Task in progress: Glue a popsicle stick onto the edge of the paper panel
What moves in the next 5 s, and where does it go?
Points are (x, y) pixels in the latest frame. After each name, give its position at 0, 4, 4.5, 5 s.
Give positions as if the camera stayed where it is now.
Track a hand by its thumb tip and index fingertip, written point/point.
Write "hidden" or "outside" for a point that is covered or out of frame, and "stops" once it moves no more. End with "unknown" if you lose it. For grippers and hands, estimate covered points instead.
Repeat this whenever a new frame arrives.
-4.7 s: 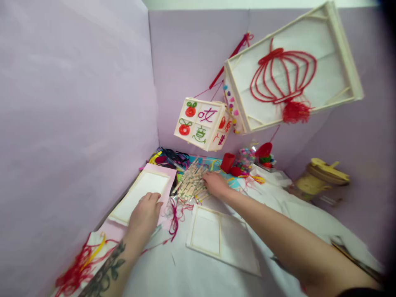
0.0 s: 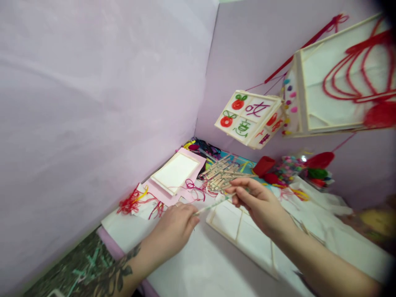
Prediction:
long wooden stick: (213, 205) hidden hidden (244, 216)

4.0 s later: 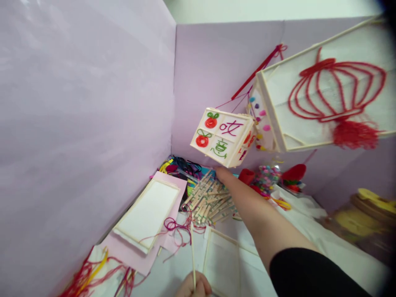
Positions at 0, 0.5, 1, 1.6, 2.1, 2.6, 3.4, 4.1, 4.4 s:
long wooden stick: hidden hidden (253, 296) outside stops
short wooden stick: hidden hidden (287, 248) outside outside outside outside outside outside

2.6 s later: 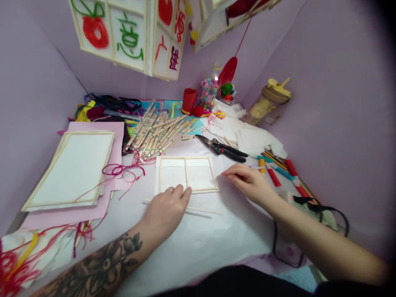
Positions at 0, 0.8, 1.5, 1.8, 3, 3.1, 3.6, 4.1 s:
long wooden stick: (187, 209) (187, 209) (187, 209) (187, 209) (187, 209) (187, 209) (189, 198) hidden
short wooden stick: (205, 191) (199, 193) (199, 192) (196, 190) (202, 187) stops
left hand: (177, 200)/(188, 190) (173, 199)/(179, 198) (171, 199)/(177, 198) (170, 198)/(176, 197) (179, 194)/(183, 192) (179, 194)/(184, 192) (169, 187)/(187, 175) (158, 142)/(170, 131)
right hand: (226, 179)/(219, 180) (212, 188)/(210, 192) (225, 201)/(212, 188) (220, 198)/(208, 188) (211, 187)/(208, 186) (211, 186)/(207, 186) (213, 196)/(208, 194) (212, 199)/(207, 196)

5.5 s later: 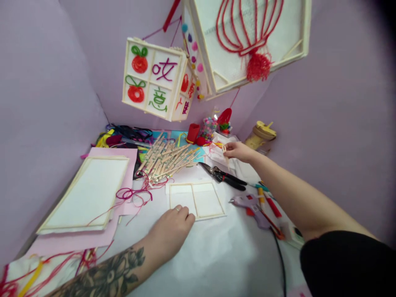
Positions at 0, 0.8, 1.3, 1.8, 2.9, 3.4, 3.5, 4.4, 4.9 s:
lavender hot glue gun: (250, 204) (250, 204) (250, 204) (242, 194) (253, 191) (251, 190) (249, 190) (222, 219) (217, 222)
left hand: (183, 224)/(187, 226) (186, 226)/(188, 228) (179, 224)/(181, 226) (193, 225)/(193, 225) (196, 222)/(193, 222) (197, 220)/(194, 221) (197, 218)/(193, 220) (187, 226)/(185, 226) (187, 226)/(186, 225)
right hand: (222, 157)/(223, 154) (223, 173)/(223, 172) (248, 217)/(256, 207) (248, 205)/(240, 201) (250, 196)/(246, 200) (245, 195)/(243, 201) (244, 196)/(241, 202) (220, 228)/(221, 228) (214, 231)/(218, 232)

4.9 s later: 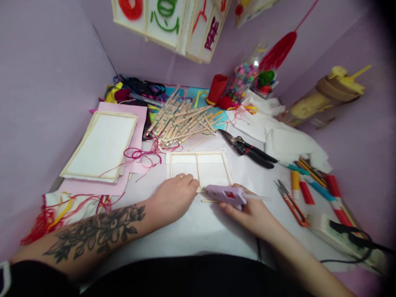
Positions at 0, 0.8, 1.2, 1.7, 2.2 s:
lavender hot glue gun: (227, 195) (226, 194) (228, 193) (232, 192) (238, 189)
right hand: (222, 203)/(226, 204) (222, 203)/(221, 199) (224, 203)/(222, 197) (226, 201)/(223, 194) (231, 198)/(229, 195)

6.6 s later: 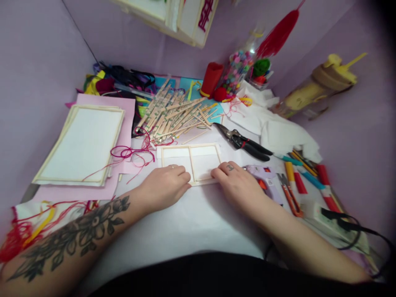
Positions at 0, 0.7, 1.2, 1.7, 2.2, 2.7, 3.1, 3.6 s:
left hand: (189, 183)/(183, 184) (189, 184)/(183, 185) (188, 183)/(183, 184) (188, 184)/(183, 185) (188, 183)/(183, 184) (188, 183)/(183, 184) (191, 185)/(187, 186) (198, 184)/(196, 187)
right hand: (221, 176)/(216, 178) (220, 182)/(210, 182) (217, 192)/(204, 189) (243, 180)/(236, 182) (237, 185)/(228, 187) (227, 189)/(217, 189) (225, 179)/(222, 183) (220, 178)/(219, 184)

